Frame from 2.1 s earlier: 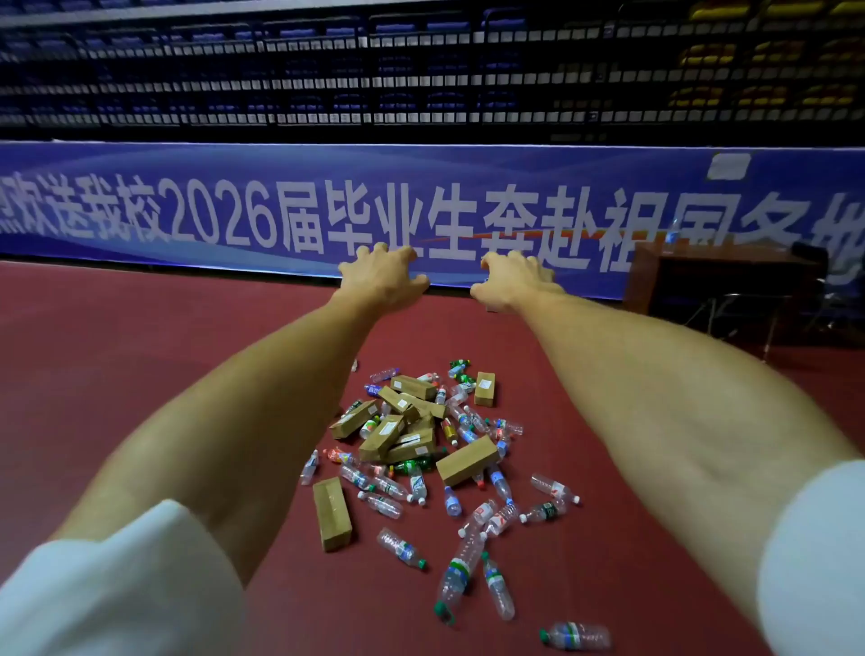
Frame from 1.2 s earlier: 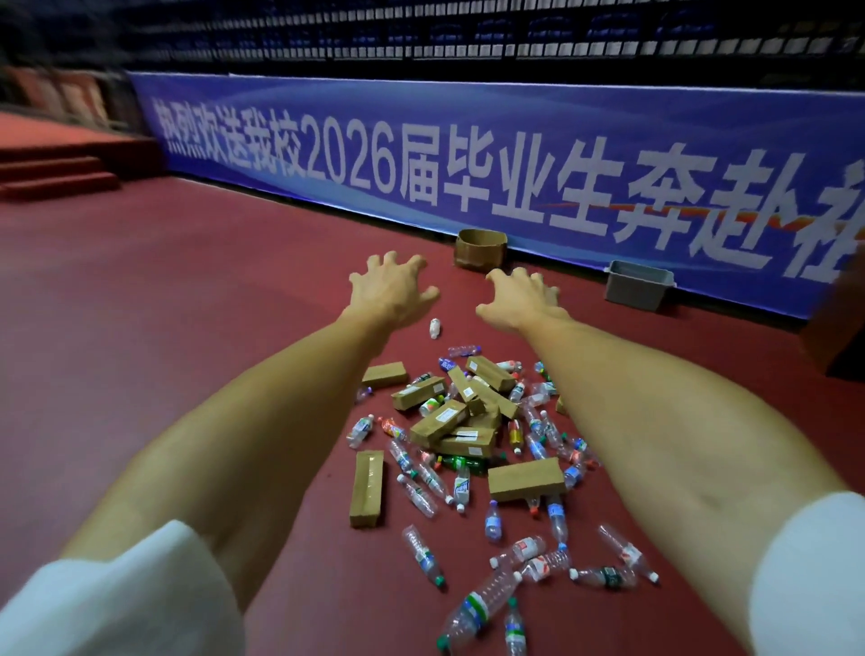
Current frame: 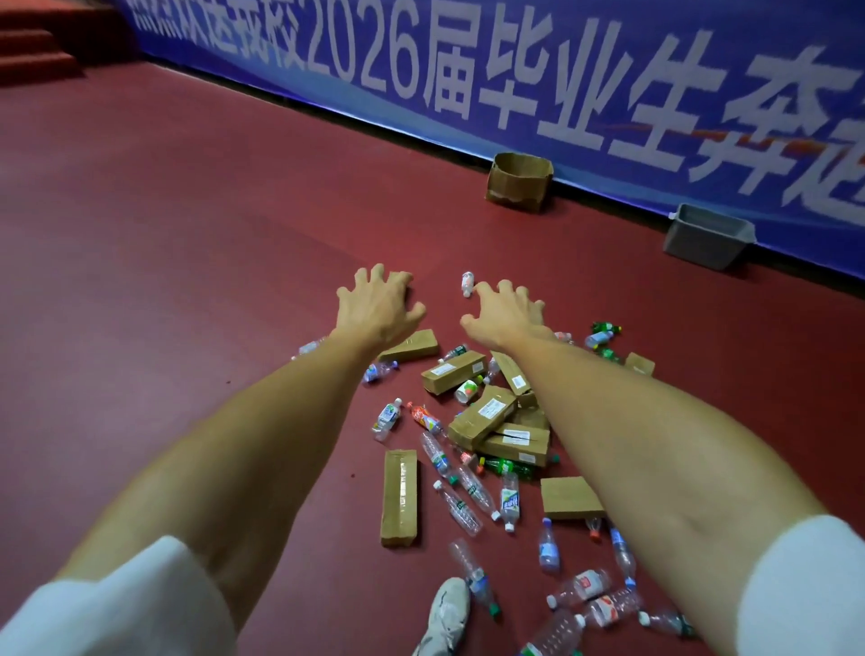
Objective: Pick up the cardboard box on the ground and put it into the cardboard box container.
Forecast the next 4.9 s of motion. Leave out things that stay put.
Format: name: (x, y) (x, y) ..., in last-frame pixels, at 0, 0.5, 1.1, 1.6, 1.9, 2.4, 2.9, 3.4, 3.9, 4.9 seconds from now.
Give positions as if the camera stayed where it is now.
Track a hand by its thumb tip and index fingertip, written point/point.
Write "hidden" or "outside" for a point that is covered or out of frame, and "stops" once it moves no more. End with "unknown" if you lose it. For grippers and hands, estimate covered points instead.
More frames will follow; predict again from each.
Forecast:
long taped cardboard box: (400, 498) (400, 498) (400, 498) (400, 498) (400, 498) (398, 499) (398, 500) (387, 489) (390, 502) (388, 481)
cardboard box with white shipping label: (482, 417) (482, 417) (482, 417) (482, 417) (482, 417) (472, 417) (452, 425) (443, 434) (433, 444) (436, 443)
left hand: (418, 300)/(405, 275) (408, 334)/(400, 314) (406, 423)/(403, 404) (420, 470)/(416, 453) (421, 481)/(416, 459) (419, 488)/(417, 462) (419, 491)/(401, 464) (407, 478)/(391, 457) (411, 495)/(390, 465) (406, 474)/(391, 449)
right hand: (469, 318)/(480, 294) (432, 342)/(440, 323) (426, 425)/(436, 405) (438, 450)/(446, 432) (446, 445)/(453, 426) (453, 446)/(453, 434) (445, 446)/(444, 434) (420, 453)/(445, 446) (420, 473)/(440, 447) (422, 460)/(441, 437)

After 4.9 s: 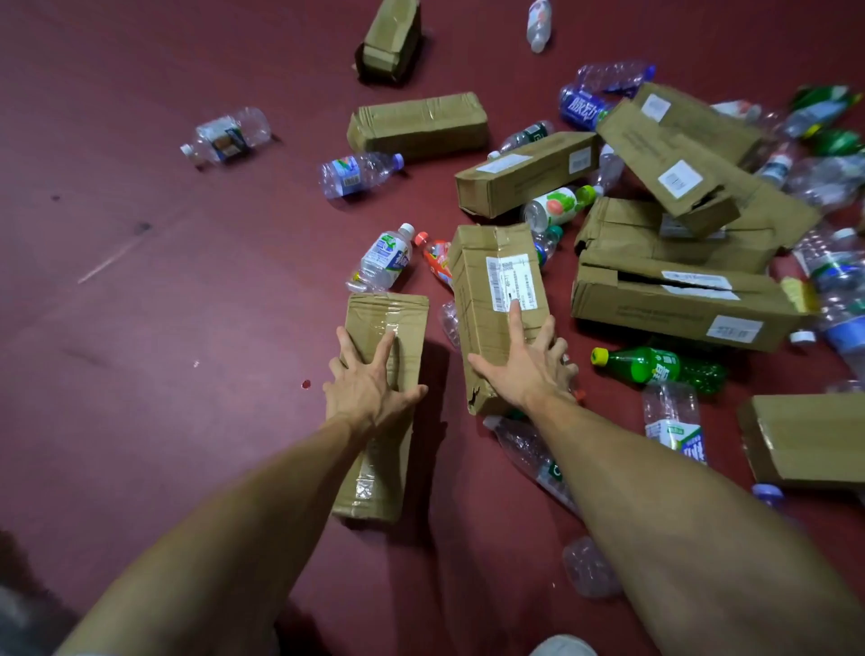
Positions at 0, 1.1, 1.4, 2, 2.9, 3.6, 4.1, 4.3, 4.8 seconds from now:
long taped cardboard box: (381, 406) hidden hidden hidden outside outside outside outside outside
cardboard box with white shipping label: (501, 314) hidden hidden hidden outside outside outside outside outside

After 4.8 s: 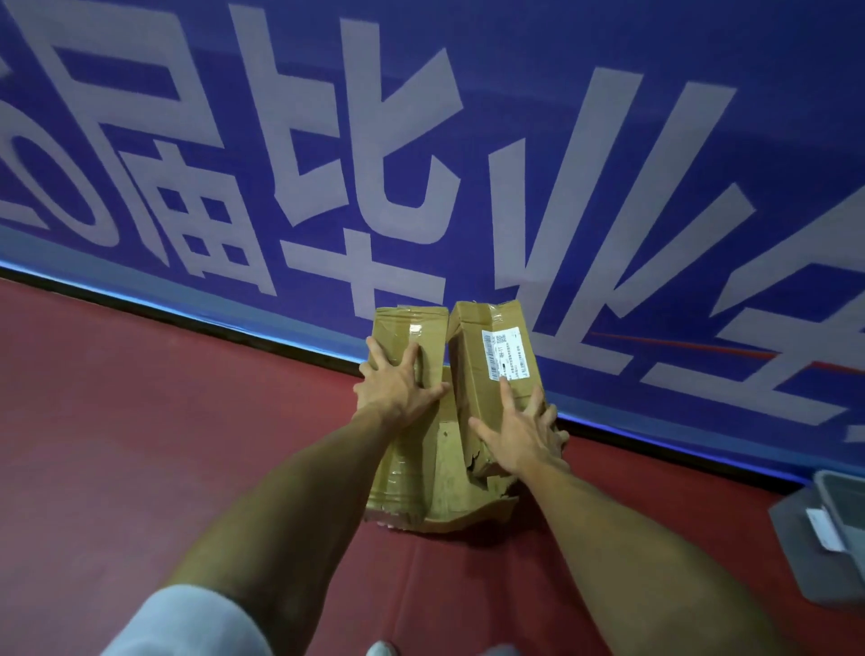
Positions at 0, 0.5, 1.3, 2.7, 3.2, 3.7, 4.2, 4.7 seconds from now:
long taped cardboard box: (406, 413) (443, 410) (439, 458) (438, 459) (438, 459) hidden hidden hidden
cardboard box with white shipping label: (496, 385) (497, 386) (477, 447) (477, 449) (477, 449) hidden hidden hidden
left hand: (449, 385)/(414, 340) (470, 391)/(442, 364) (457, 438)/(432, 415) (379, 305)/(358, 278) (225, 351)/(165, 331) unknown
right hand: (471, 416)/(506, 374) (478, 408)/(500, 380) (465, 446)/(485, 426) (404, 312)/(412, 274) (267, 319)/(257, 275) outside unknown

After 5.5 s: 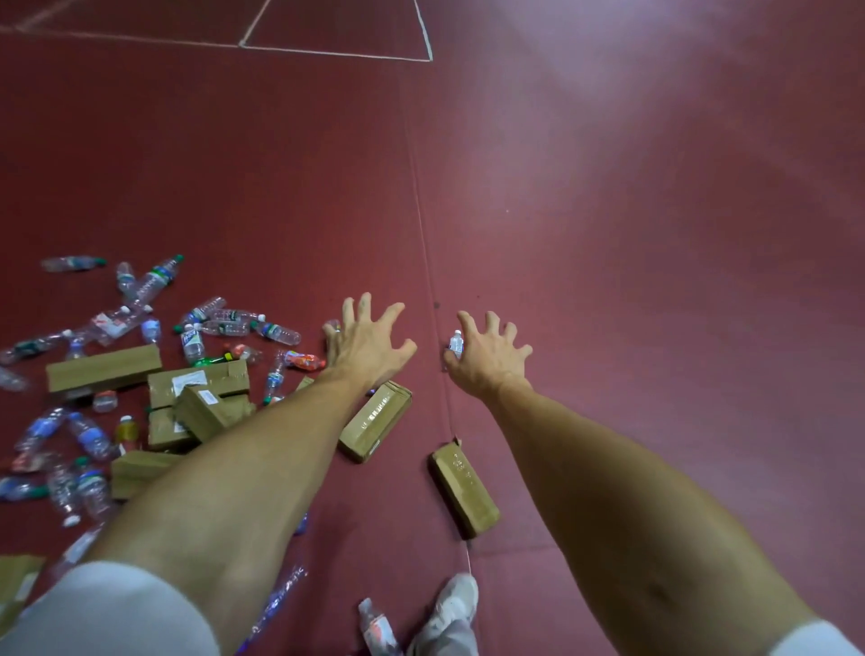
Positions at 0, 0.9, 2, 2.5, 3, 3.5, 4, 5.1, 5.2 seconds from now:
creased taped cardboard box: (374, 419) (374, 419) (374, 419) (393, 435) (388, 437) (386, 438) (385, 438) (391, 419) (395, 409)
cardboard box with torn end flap: (465, 488) (465, 488) (465, 488) (449, 482) (434, 474) (430, 472) (431, 469) (434, 437) (440, 430)
left hand: (407, 339)/(397, 301) (382, 372)/(374, 353) (403, 447)/(397, 423) (402, 455)/(396, 429) (398, 455)/(391, 432) (397, 453)/(390, 432) (396, 452)/(390, 431) (402, 435)/(394, 414) (407, 428)/(398, 407)
right hand: (449, 346)/(462, 312) (401, 368)/(407, 344) (414, 433)/(426, 416) (427, 462)/(442, 433) (417, 455)/(431, 426) (410, 456)/(424, 430) (411, 457)/(423, 431) (419, 428)/(429, 408) (425, 419)/(436, 399)

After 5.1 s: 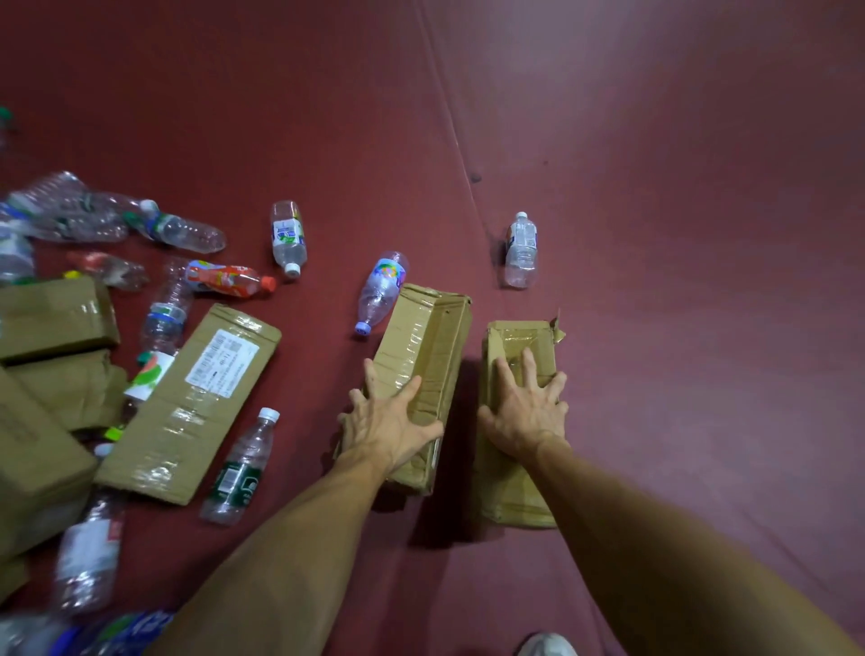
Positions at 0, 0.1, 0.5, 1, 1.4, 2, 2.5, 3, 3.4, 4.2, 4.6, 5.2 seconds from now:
creased taped cardboard box: (412, 388) (417, 383) (483, 254) outside hidden hidden hidden hidden hidden hidden hidden hidden
cardboard box with torn end flap: (518, 423) (536, 417) (712, 299) hidden hidden hidden hidden hidden hidden hidden hidden hidden
left hand: (443, 424)/(418, 374) (459, 411)/(429, 357) outside unknown
right hand: (482, 406)/(499, 356) (503, 384)/(524, 331) outside unknown

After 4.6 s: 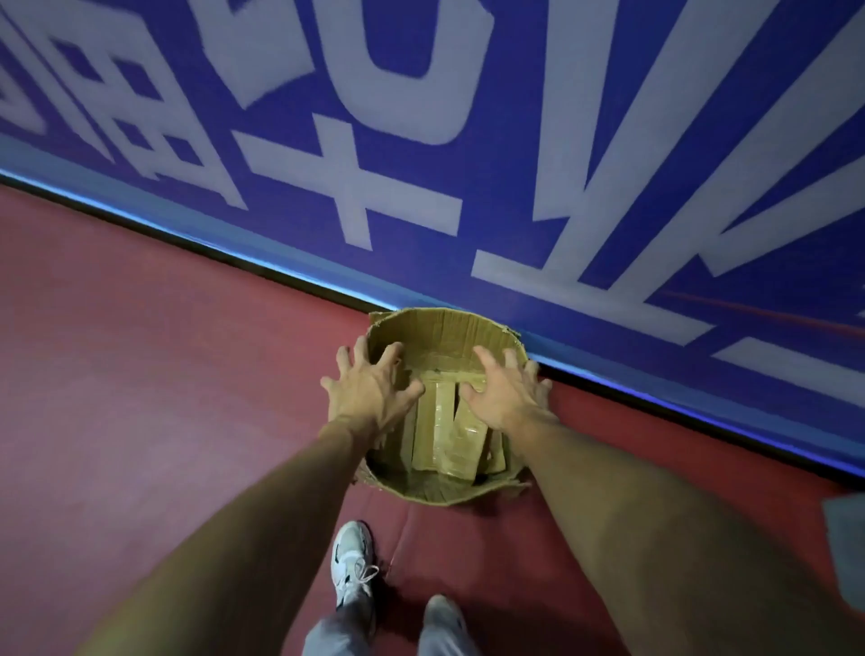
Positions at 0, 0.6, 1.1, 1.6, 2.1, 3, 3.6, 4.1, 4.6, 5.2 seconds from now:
left hand: (418, 378)/(397, 340) outside unknown
right hand: (461, 382)/(477, 343) outside unknown

